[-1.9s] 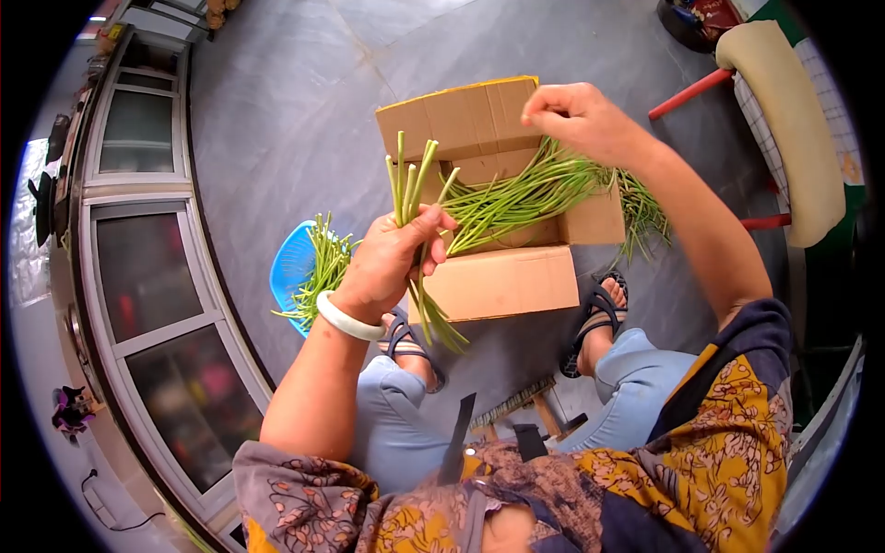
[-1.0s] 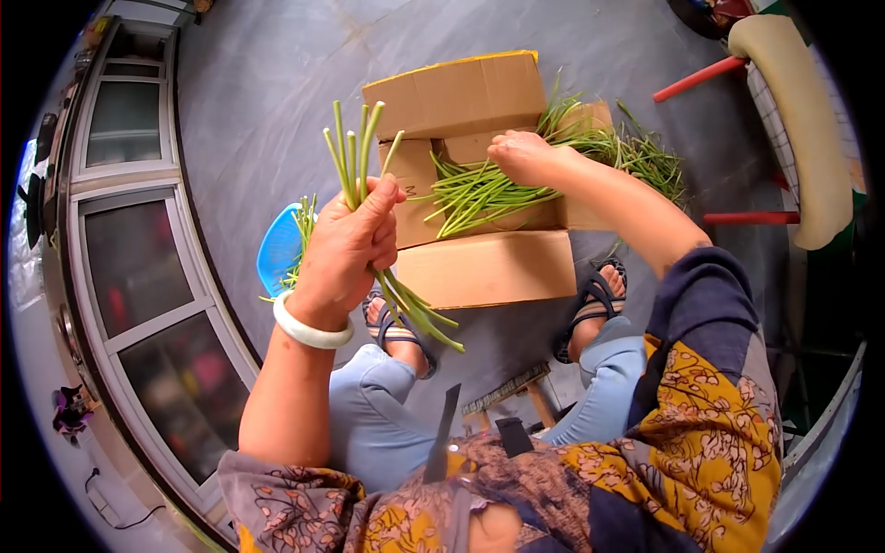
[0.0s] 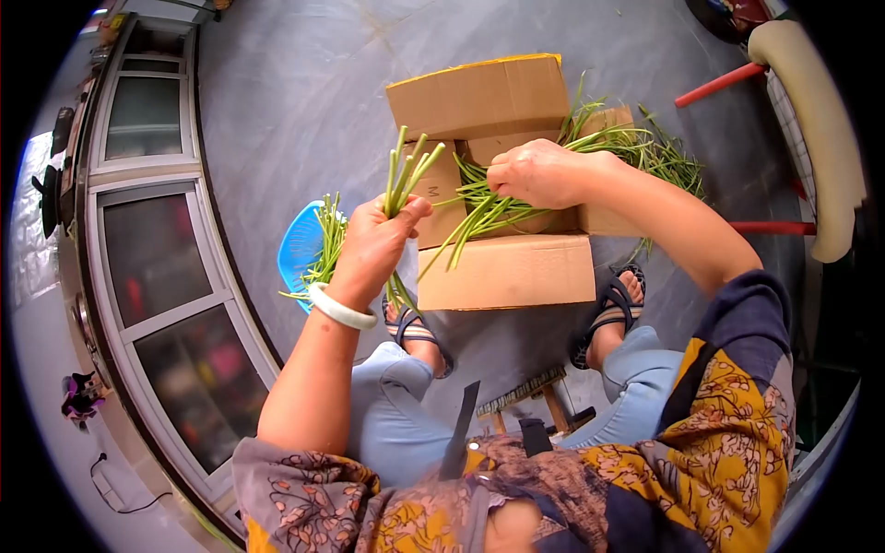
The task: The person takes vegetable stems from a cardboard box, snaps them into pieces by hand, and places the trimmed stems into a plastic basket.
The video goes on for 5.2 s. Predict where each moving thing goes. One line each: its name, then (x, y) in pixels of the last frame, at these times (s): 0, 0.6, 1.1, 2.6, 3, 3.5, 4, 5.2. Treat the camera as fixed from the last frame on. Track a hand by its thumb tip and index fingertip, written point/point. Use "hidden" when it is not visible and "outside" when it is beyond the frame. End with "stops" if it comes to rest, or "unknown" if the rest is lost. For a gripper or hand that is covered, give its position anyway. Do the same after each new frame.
bunch of trimmed green stems: (394, 221) (431, 222) (405, 222) (420, 232) (428, 229) (408, 220) (410, 221) (442, 229)
pair of green stems: (467, 221) (466, 190) (460, 186) (477, 191) (466, 195) (453, 195) (450, 198) (465, 177)
left hand: (425, 198)/(431, 210) (467, 209)/(475, 223) (437, 207)/(450, 218) (455, 227)/(460, 246) (466, 217)/(469, 236) (440, 204)/(446, 224) (444, 204)/(448, 224) (460, 204)/(480, 217)
right hand: (507, 194)/(506, 188) (504, 157)/(502, 157) (548, 145)/(555, 156) (559, 143)/(554, 149) (539, 114)/(534, 118) (539, 155)/(531, 166) (529, 173)/(531, 180) (478, 162)/(465, 171)

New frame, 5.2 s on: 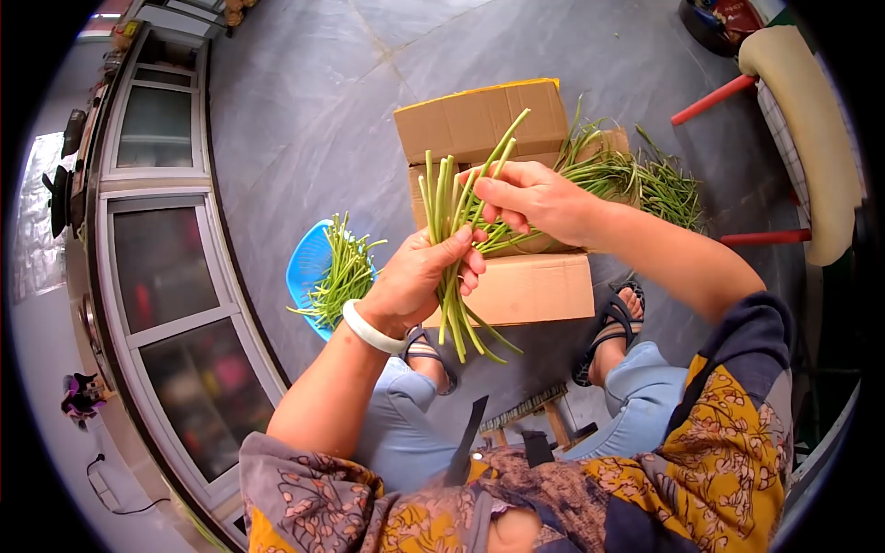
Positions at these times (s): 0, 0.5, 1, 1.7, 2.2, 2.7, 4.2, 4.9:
bunch of trimmed green stems: (445, 249) (442, 252) (453, 253) (310, 254) (340, 264) (339, 260) hidden hidden
pair of green stems: (467, 200) (473, 221) (470, 272) hidden hidden hidden hidden hidden
small bunch of green stems: hidden hidden hidden hidden hidden hidden (498, 240) (517, 285)
left hand: (463, 226)/(482, 238) (459, 227)/(485, 239) (457, 219)/(481, 232) (313, 258)/(311, 259) (340, 270)/(338, 263) (341, 281)/(331, 252) (510, 243)/(512, 269) (530, 279)/(541, 284)
right hand: (479, 187)/(467, 195) (486, 146)/(485, 172) (458, 213)/(463, 220) (494, 234)/(504, 239) (550, 154)/(554, 160) (577, 182)/(567, 178) (559, 210)/(556, 238) (547, 223)/(548, 225)

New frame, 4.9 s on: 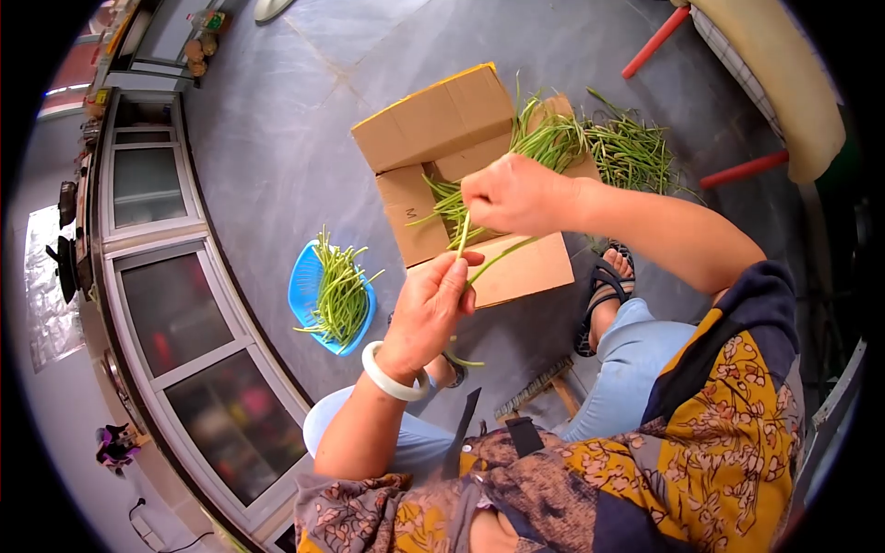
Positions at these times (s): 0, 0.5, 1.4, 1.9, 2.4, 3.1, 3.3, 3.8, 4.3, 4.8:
small bunch of green stems: (458, 270) (399, 282) (447, 280) (443, 271) (399, 275) (396, 273) (396, 274) (432, 269) (431, 278) (438, 277)
pair of green stems: hidden hidden hidden hidden hidden hidden hidden (457, 255) (456, 268) (459, 273)
left hand: (464, 262)/(484, 264) (403, 269)/(419, 269) (458, 278)/(470, 282) (450, 268)/(462, 271) (416, 269)/(434, 270) (414, 272)/(434, 275) (413, 270)/(433, 273) (447, 262)/(463, 260) (451, 272)/(467, 282) (453, 272)/(461, 283)
right hand: (476, 204)/(483, 206) (471, 229)/(476, 240) (480, 217)/(487, 214) (500, 203)/(503, 198) (576, 120)/(578, 113) (520, 167)/(517, 164) (523, 168)/(519, 167) (483, 241)/(487, 233) (487, 234)/(489, 236) (494, 242)/(496, 249)

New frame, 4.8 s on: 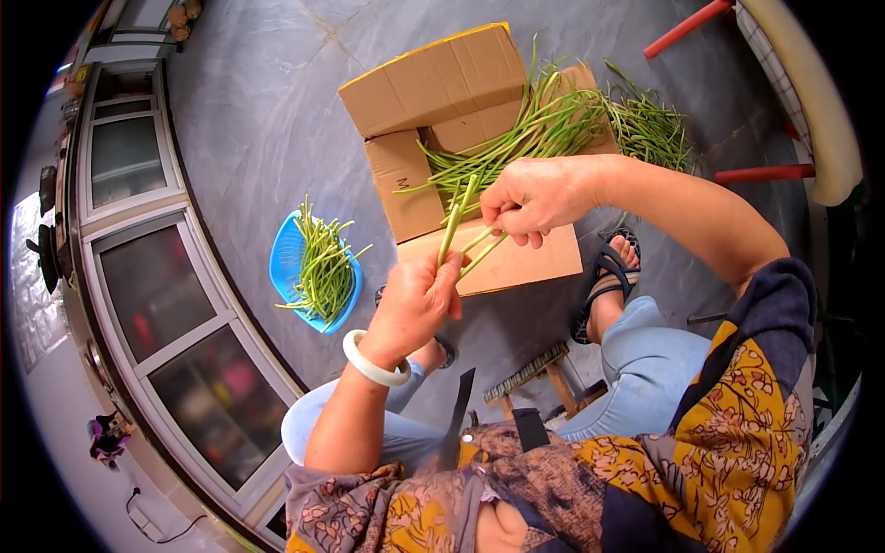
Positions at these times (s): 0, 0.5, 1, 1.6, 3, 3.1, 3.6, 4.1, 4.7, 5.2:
small bunch of green stems: (441, 263) (442, 263) (424, 259) (430, 263) (394, 265) (393, 267) (404, 262) (416, 267) (431, 269) (419, 265)
pair of green stems: (466, 260) (464, 260) (448, 258) (449, 253) hidden hidden hidden hidden hidden hidden
left hand: (460, 258)/(467, 270) (462, 255)/(470, 269) (444, 244)/(456, 255) (453, 251)/(462, 255) (417, 240)/(424, 241) (416, 242)/(424, 242) (431, 237)/(440, 230) (453, 249)/(462, 256) (459, 250)/(467, 257) (447, 240)/(462, 253)
right hand: (510, 226)/(510, 234) (481, 214)/(486, 213) (498, 237)/(496, 233) (493, 220)/(496, 219) (543, 168)/(539, 166) (546, 167)/(542, 165) (527, 195)/(534, 200) (516, 199)/(525, 201) (491, 195)/(502, 201) (491, 184)/(499, 196)

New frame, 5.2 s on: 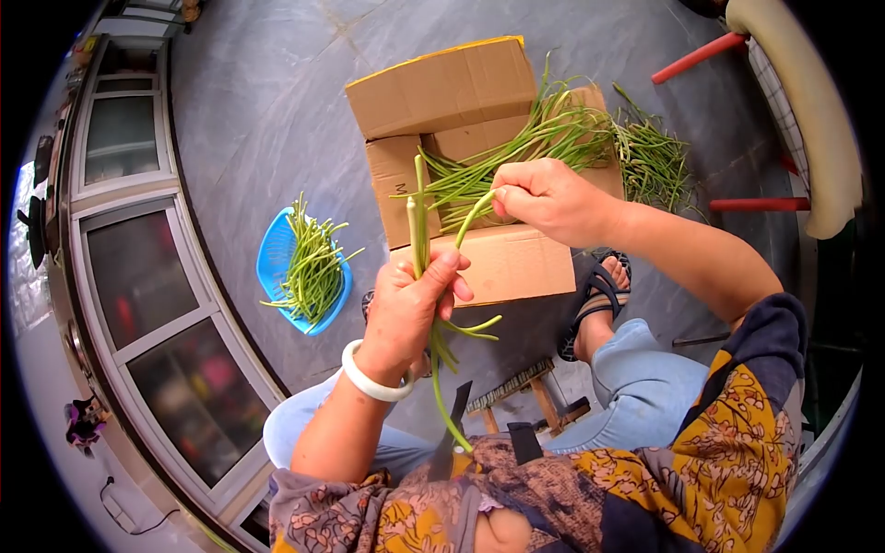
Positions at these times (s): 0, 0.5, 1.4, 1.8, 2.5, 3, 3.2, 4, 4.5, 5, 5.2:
small bunch of green stems: (422, 274) (419, 279) (430, 286) (430, 286) (430, 284) (427, 284) (428, 284) (429, 284) (431, 296) (416, 277) (405, 272)
single long green stem: (454, 256) (457, 259) (468, 270) (468, 270) (468, 265) (466, 263) (468, 264) (466, 264) (465, 277) (444, 257) (436, 250)
left hand: (453, 251)/(467, 265) (464, 264)/(464, 273) (478, 278)/(475, 276) (480, 277)/(476, 275) (475, 271)/(473, 271) (473, 270)/(471, 270) (475, 272)/(471, 270) (475, 279)/(468, 270) (466, 288)/(467, 276) (452, 257)/(455, 259) (439, 251)/(447, 246)
right hand: (502, 198)/(507, 210) (502, 214)/(493, 200) (518, 231)/(512, 232) (506, 234)/(511, 233) (505, 224)/(503, 229) (502, 221)/(504, 224) (500, 224)/(504, 227) (516, 227)/(505, 217) (508, 245)/(516, 255) (588, 154)/(606, 156) (644, 148)/(652, 146)

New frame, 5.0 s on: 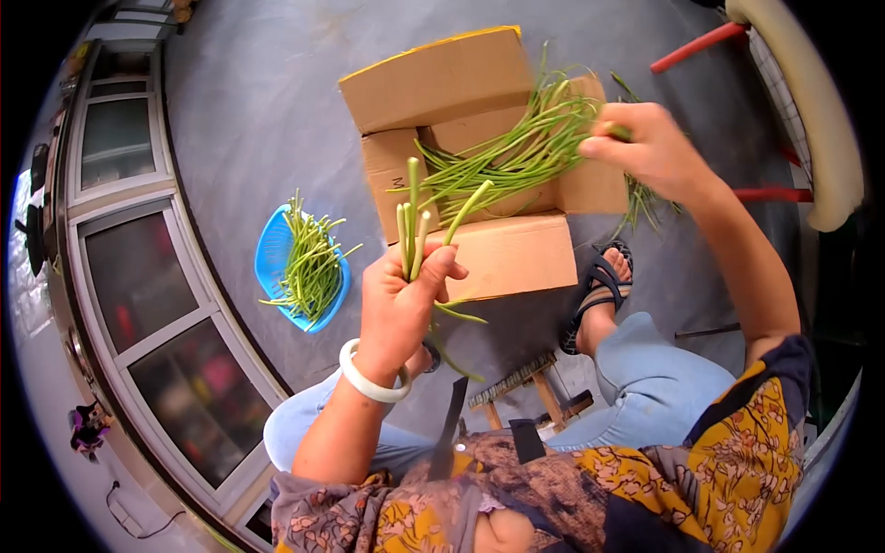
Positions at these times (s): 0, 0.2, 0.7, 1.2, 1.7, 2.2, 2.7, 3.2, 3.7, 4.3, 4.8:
small bunch of green stems: (413, 274) (403, 269) (415, 263) (405, 269) (395, 262) (435, 276) (431, 273) (440, 276) (474, 292) (447, 274) (457, 275)
single long green stem: (442, 253) (434, 246) (420, 252) (409, 256) hidden hidden hidden hidden hidden hidden hidden
few green stems: hidden hidden hidden hidden (503, 233) (482, 249) (477, 243) (481, 247) (489, 274) (487, 256) (491, 263)
left hand: (450, 252)/(454, 254) (437, 246)/(445, 241) (443, 242)/(453, 243) (433, 247)/(446, 248) (414, 236)/(435, 233) (465, 258)/(473, 267) (458, 251)/(465, 270) (465, 256)/(471, 277) (498, 280)/(496, 294) (476, 257)/(479, 274) (482, 265)/(486, 280)
right hand: (589, 145)/(608, 146) (645, 138)/(654, 136) (614, 112)/(600, 92) (551, 168)/(547, 163) (553, 212)/(556, 218) (525, 219)/(542, 232) (534, 225)/(537, 239) (530, 213)/(529, 224) (499, 208)/(499, 225) (546, 254)/(534, 269) (544, 261)/(541, 261)

